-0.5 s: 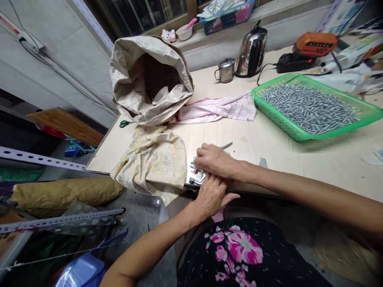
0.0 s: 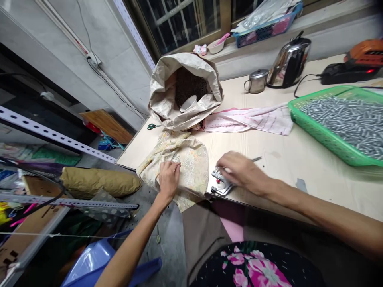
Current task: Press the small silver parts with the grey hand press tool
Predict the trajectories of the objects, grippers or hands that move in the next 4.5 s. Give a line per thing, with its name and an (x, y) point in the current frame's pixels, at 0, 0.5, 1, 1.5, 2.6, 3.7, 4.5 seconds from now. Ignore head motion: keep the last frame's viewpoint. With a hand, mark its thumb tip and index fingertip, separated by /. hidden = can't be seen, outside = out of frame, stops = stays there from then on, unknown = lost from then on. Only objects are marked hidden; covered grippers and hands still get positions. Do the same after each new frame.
grey metal hand press pliers: (225, 182) (225, 182) (233, 180) (242, 175) (240, 181) (238, 179) (255, 179)
left hand: (180, 166)/(182, 165) (177, 161)/(178, 163) (181, 159)/(181, 163) (216, 173)/(213, 174) (226, 186)/(221, 191) (230, 183)/(226, 179) (256, 184)/(255, 175)

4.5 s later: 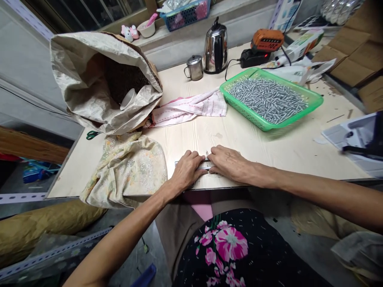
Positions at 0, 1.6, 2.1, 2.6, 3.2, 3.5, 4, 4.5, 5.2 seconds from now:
grey metal hand press pliers: (205, 165) (185, 169) (192, 174) stops
left hand: (207, 170)/(206, 161) (232, 219)/(229, 205) (129, 167)/(132, 166) (132, 165)/(134, 167) (126, 170)/(131, 167) (152, 172)/(154, 166) (169, 172)/(171, 170) (170, 174)/(171, 174) (183, 182)/(180, 184)
right hand: (211, 168)/(212, 163) (182, 184)/(188, 184) (184, 163)/(183, 164) (244, 131)/(238, 125) (201, 177)/(199, 173) (201, 173)/(203, 174) (202, 171)/(204, 173) stops

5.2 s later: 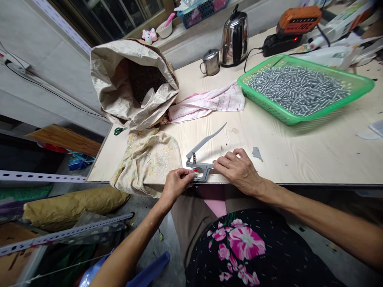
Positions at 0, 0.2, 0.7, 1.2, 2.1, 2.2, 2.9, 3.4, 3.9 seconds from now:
grey metal hand press pliers: (206, 166) (206, 166) (207, 165) (206, 166) (210, 161) (214, 160) (218, 160) (217, 161) (205, 168)
left hand: (197, 174)/(194, 177) (198, 174)/(195, 178) (200, 175)/(193, 179) (202, 175)/(193, 179) (212, 172)/(210, 155) (216, 170)/(216, 150) (219, 165)/(214, 160) (218, 165)/(214, 160) (246, 194)/(238, 173)
right hand: (217, 163)/(218, 166) (217, 163)/(218, 167) (216, 163)/(218, 165) (221, 175)/(211, 144) (216, 166)/(207, 145) (217, 168)/(210, 143) (221, 161)/(225, 162) (221, 163)/(225, 162) (222, 146)/(223, 147)

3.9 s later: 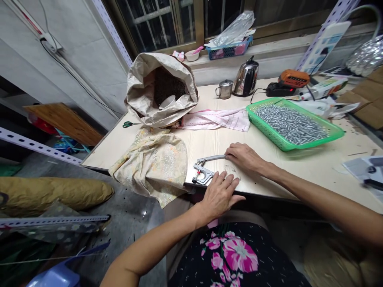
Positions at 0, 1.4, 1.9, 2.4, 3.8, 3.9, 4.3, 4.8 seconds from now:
grey metal hand press pliers: (209, 172) (208, 169) (212, 167) (212, 168) (211, 169) (211, 169) (211, 169) (218, 165)
left hand: (245, 199)/(239, 180) (155, 156)/(157, 158) (199, 171)/(197, 172) (199, 173)/(198, 176) (199, 175)/(197, 179) (199, 175)/(197, 180) (198, 174)/(196, 178) (220, 173)/(221, 156)
right hand: (227, 156)/(227, 157) (258, 147)/(252, 145) (220, 168)/(221, 172) (222, 168)/(223, 172) (219, 174)/(217, 151) (219, 174)/(218, 153) (220, 173)/(221, 159) (225, 174)/(224, 159)

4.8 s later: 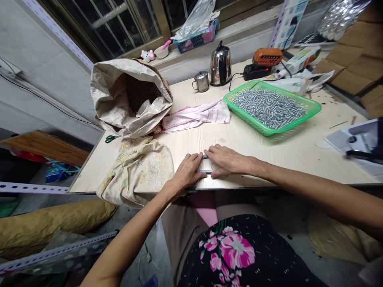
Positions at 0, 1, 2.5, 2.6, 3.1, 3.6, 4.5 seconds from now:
grey metal hand press pliers: (204, 166) (194, 170) (193, 174) (193, 174) (195, 173) stops
left hand: (206, 174)/(206, 156) (223, 186)/(219, 168) (140, 163)/(143, 164) (142, 162)/(145, 164) (156, 164)/(158, 163) (186, 179)/(185, 181) (190, 180)/(186, 185)
right hand: (212, 175)/(209, 159) (210, 156)/(209, 153) (235, 136)/(230, 135) (218, 154)/(215, 155) (205, 172)/(207, 174) stops

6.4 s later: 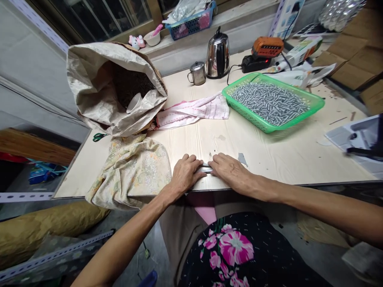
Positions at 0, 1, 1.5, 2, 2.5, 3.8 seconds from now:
grey metal hand press pliers: (205, 168) (187, 177) (188, 178) (188, 178) (191, 175) (194, 173)
left hand: (207, 173)/(202, 166) (230, 199)/(222, 179) (134, 177)/(138, 174) (131, 167)/(136, 169) (162, 179)/(164, 178) (182, 181)/(183, 186)
right hand: (215, 168)/(213, 171) (187, 170)/(184, 170) (177, 163)/(176, 165) unknown

